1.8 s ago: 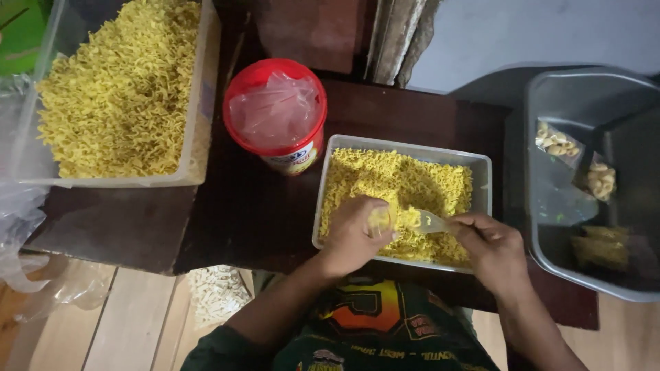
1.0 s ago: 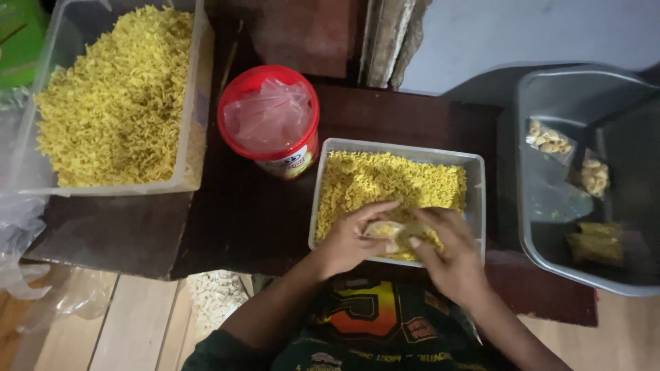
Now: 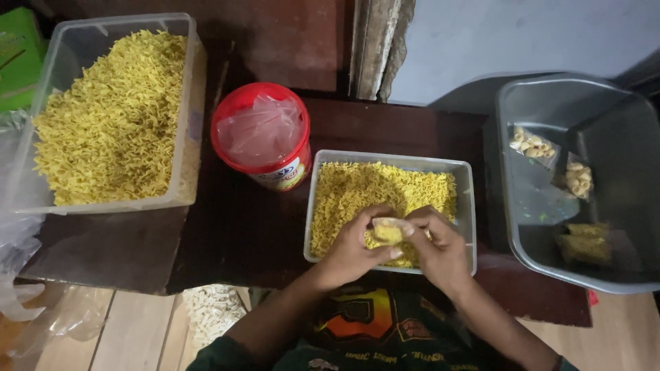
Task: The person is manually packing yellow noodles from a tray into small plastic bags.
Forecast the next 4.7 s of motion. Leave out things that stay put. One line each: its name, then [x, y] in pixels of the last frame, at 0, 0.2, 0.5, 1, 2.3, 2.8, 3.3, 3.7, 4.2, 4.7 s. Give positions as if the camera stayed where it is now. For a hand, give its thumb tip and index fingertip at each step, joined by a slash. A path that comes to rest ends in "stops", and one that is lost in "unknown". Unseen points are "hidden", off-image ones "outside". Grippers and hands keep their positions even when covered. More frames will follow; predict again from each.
small clear zip bag: [389, 231] [389, 235] [389, 237] [390, 230] [395, 246] [402, 240] [539, 234] [614, 253] [592, 244] [592, 244]
left hand: [398, 246]/[390, 213] [387, 228]/[386, 220] [388, 220]/[385, 224] [381, 220]/[382, 219] [391, 233]/[390, 234] [389, 239]/[389, 241] [373, 241]/[372, 215] [373, 242]/[369, 217] [374, 245]/[373, 220] [349, 229]/[350, 209]
right hand: [406, 226]/[403, 228] [402, 229]/[400, 231] [399, 225]/[400, 227] [399, 222]/[404, 221] [404, 235]/[405, 242] [407, 244]/[409, 249] [566, 244]/[558, 244] [632, 261]/[629, 254] [652, 254]/outside [434, 253]/[433, 239]

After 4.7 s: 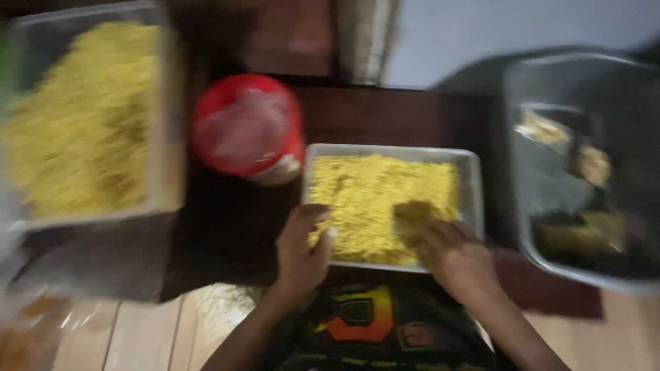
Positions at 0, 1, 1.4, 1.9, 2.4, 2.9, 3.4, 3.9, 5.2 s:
small clear zip bag: hidden [345, 192] [364, 226] [375, 258] [371, 253] [374, 252] [369, 259] [391, 274] [325, 222]
left hand: [330, 232]/[328, 211] [310, 201]/[307, 199] [334, 231]/[335, 227] [375, 266]/[371, 245] [361, 250]/[363, 249] [364, 250]/[362, 251] [369, 247]/[361, 245] [404, 260]/[403, 239] [353, 236]/[328, 195]
right hand: [421, 247]/[420, 233] [403, 247]/[401, 210] [423, 229]/[422, 206] [382, 254]/[376, 252] [386, 249]/[385, 239] [384, 249]/[383, 247] [380, 269]/[373, 260] [390, 292]/[388, 280] [422, 227]/[416, 224]

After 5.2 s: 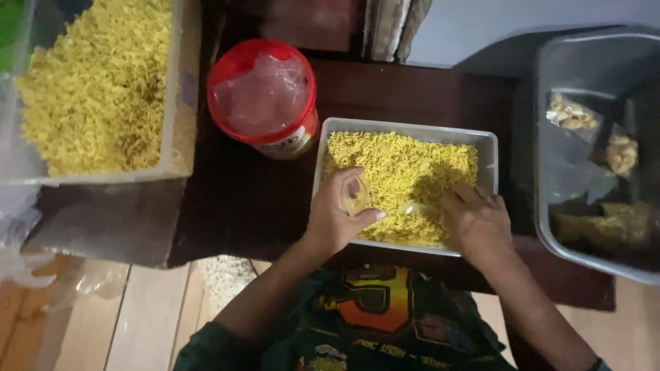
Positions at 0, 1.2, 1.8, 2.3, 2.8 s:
clear plastic spoon: [425, 209] [431, 206] [418, 217] [385, 225] [441, 228]
small clear zip bag: [355, 196] [348, 202] [355, 211] [368, 231] [342, 209]
left hand: [382, 212]/[360, 168] [374, 215]/[354, 177] [371, 224]/[357, 191] [376, 222]/[367, 205] [362, 221]/[344, 186]
right hand: [453, 210]/[446, 207] [437, 206]/[445, 217] [438, 221]/[429, 216] [407, 226]/[387, 221] [466, 235]/[455, 221]

